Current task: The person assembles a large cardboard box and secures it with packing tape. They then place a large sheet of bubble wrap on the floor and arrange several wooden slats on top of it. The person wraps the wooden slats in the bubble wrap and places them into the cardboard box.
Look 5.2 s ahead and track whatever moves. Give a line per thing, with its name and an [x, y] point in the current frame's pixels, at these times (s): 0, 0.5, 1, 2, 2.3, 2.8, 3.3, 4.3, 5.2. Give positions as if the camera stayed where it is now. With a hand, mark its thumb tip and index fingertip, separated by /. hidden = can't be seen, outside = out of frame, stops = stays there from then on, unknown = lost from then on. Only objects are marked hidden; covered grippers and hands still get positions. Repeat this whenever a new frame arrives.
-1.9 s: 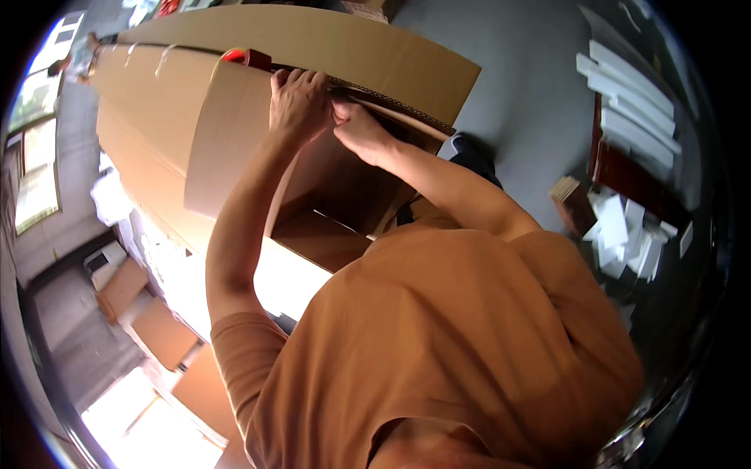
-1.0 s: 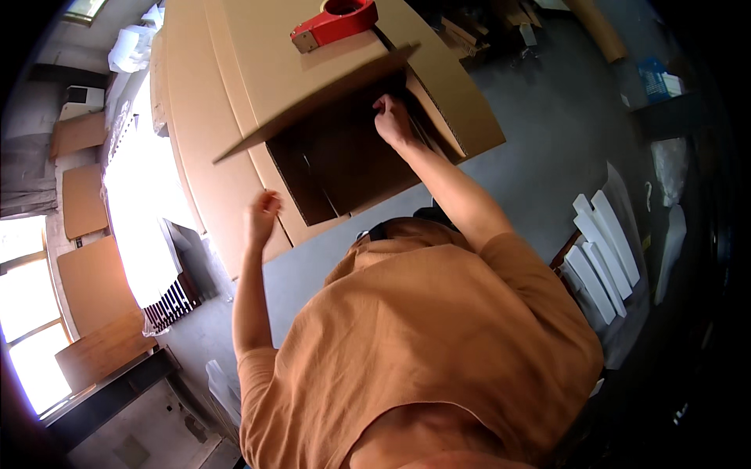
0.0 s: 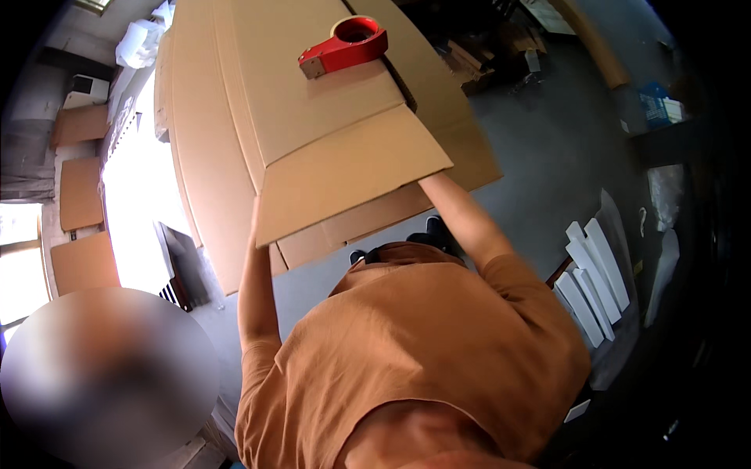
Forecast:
long cardboard box: [323, 82] [318, 83] [317, 96] [319, 72] [324, 63] [287, 57] [257, 75] [310, 68] [315, 81]
red tape dispenser: [346, 46] [346, 46] [346, 46] [346, 46] [346, 46] [357, 50] [378, 120] [413, 203] [377, 177]
left hand: [285, 198]/[288, 202] [352, 170]/[355, 173] [355, 165]/[360, 163] [321, 159]/[310, 136] [324, 163]/[317, 137] [330, 161]/[326, 138] [336, 155]/[333, 132] [341, 169]/[364, 159] [343, 253]/[348, 250]
right hand: [391, 136]/[382, 138] [420, 135]/[420, 140] [340, 90]/[359, 110] [406, 126]/[387, 125] [554, 68]/[547, 87] [369, 49]/[340, 24] [322, 92]/[339, 96] [392, 198]/[400, 180] [396, 175]/[385, 176]

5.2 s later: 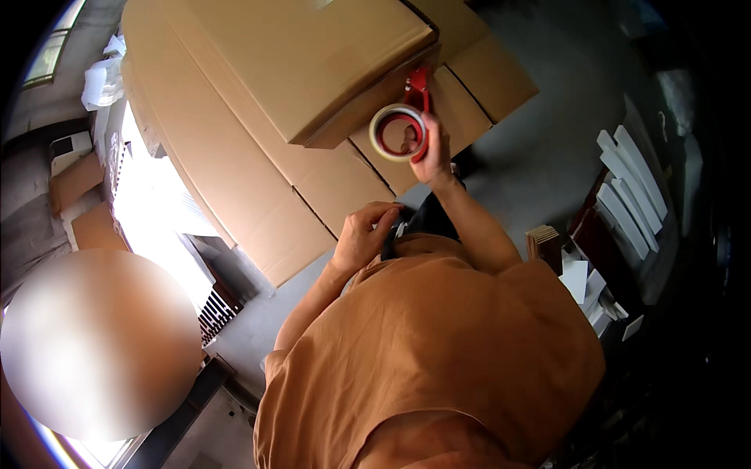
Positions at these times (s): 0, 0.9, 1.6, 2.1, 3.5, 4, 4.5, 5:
red tape dispenser: [405, 120] [375, 177] [401, 104] [407, 65] [446, 78] outside [286, 26] [295, 24]
left hand: [395, 212]/[398, 207] [195, 138]/[234, 106] [315, 136]/[322, 135] [315, 150]/[318, 151] [417, 104]/[413, 83] [420, 100]/[427, 69] [395, 144]/[385, 126] [313, 136]/[260, 132]
right hand: [429, 113]/[416, 117] [393, 153]/[364, 162] [446, 110]/[386, 92] [441, 68]/[388, 57] [457, 84]/[447, 78] [479, 12]/outside [318, 65]/[281, 49] [422, 71]/[387, 5]

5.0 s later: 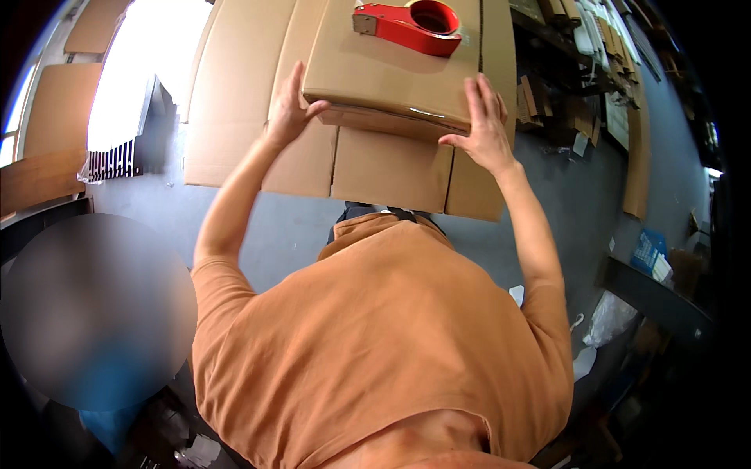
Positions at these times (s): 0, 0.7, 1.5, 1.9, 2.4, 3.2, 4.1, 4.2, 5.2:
long cardboard box: [399, 53] [398, 5] outside outside outside outside outside stops
red tape dispenser: [411, 26] [411, 26] outside outside outside outside [523, 141] [523, 142] [520, 169]
left hand: [328, 103]/[299, 63] [292, 139]/[279, 130] [303, 107]/[275, 136] [319, 121]/[286, 146] [410, 9]/[372, 8] [414, 14]/[377, 11] [514, 64]/[506, 43] [516, 72]/[505, 53] [466, 123]/[452, 100]
right hand: [443, 138]/[474, 80] [483, 100]/[483, 72] outside outside outside outside [520, 131]/[493, 119] [516, 129]/[489, 117] [496, 150]/[465, 154]

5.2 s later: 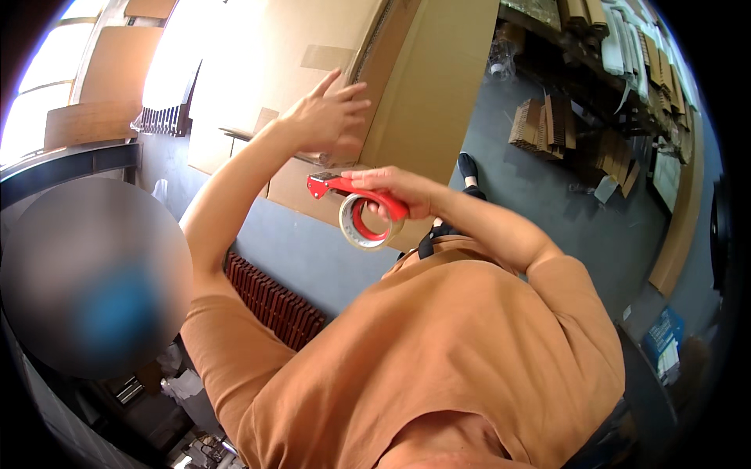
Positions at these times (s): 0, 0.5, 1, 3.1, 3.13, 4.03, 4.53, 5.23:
long cardboard box: [323, 53] [323, 53] [323, 53] [323, 53] [323, 53] outside [577, 81] [691, 165]
red tape dispenser: [361, 209] [462, 73] [547, 2] stops
left hand: [357, 147]/[358, 121] [324, 180]/[340, 146] [313, 197]/[333, 187] [225, 124]/[215, 109] [212, 123]/[212, 110] [273, 81]/[300, 83] [385, 137]/[407, 137] [604, 193]/[598, 191]
right hand: [358, 182]/[346, 180] [458, 92]/[448, 74] outside [364, 126]/[379, 109] [369, 124]/[380, 110] [416, 124]/[393, 131] [585, 235]/[558, 228] [672, 266]/[669, 256]

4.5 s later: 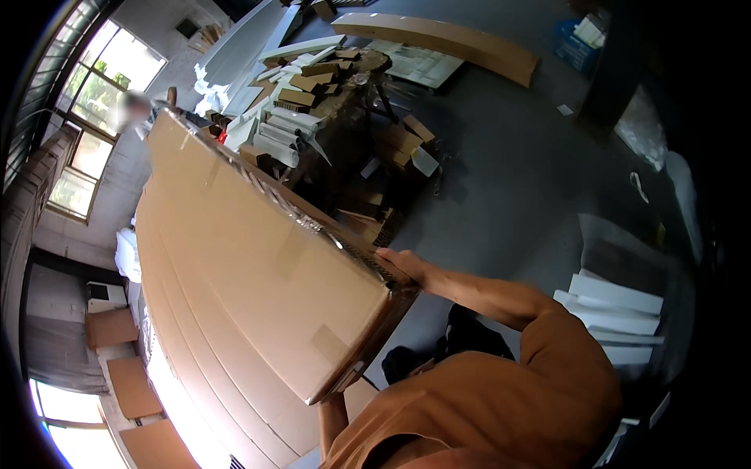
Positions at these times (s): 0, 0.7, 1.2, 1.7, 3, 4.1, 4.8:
long cardboard box: [258, 240] [335, 116] [400, 60] [437, 50] [458, 36] stops
left hand: [290, 368]/[305, 353] [377, 200]/[389, 198] [449, 97]/[456, 104] [489, 81]/[496, 88] [521, 107]/[524, 116] outside unknown
right hand: [377, 249]/[375, 272] [464, 85]/[456, 92] [498, 31]/[493, 39] [515, 47]/[511, 52] [514, 60]/[510, 62] [495, 112]/[487, 119] [432, 267]/[421, 275]

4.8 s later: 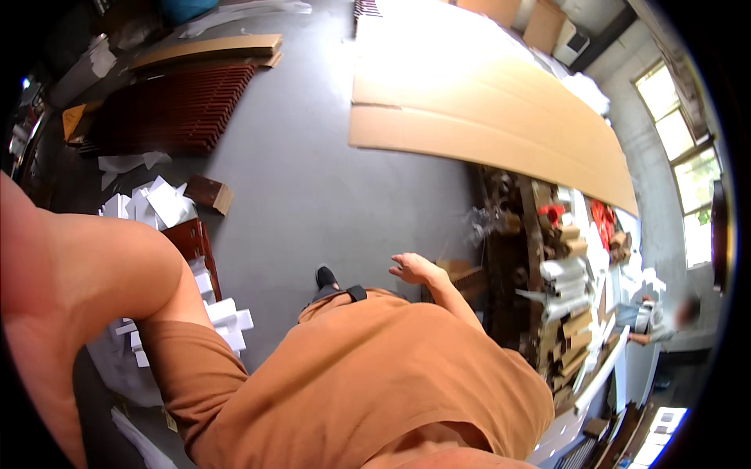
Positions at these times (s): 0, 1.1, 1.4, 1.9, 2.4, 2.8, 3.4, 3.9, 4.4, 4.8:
long narrow cardboard sheet: [209, 49] [209, 49] [209, 49] [209, 49] [238, 53] [233, 48] [238, 24] [301, 8] [336, 15] [354, 51]
right hand: [391, 268]/[393, 257] [299, 42]/[302, 43] [300, 27]/[303, 30] [292, 24]/[293, 26] [282, 43]/[283, 41] [276, 37]/[279, 36] outside outside [280, 22]/[271, 32] [247, 53]/[237, 64]

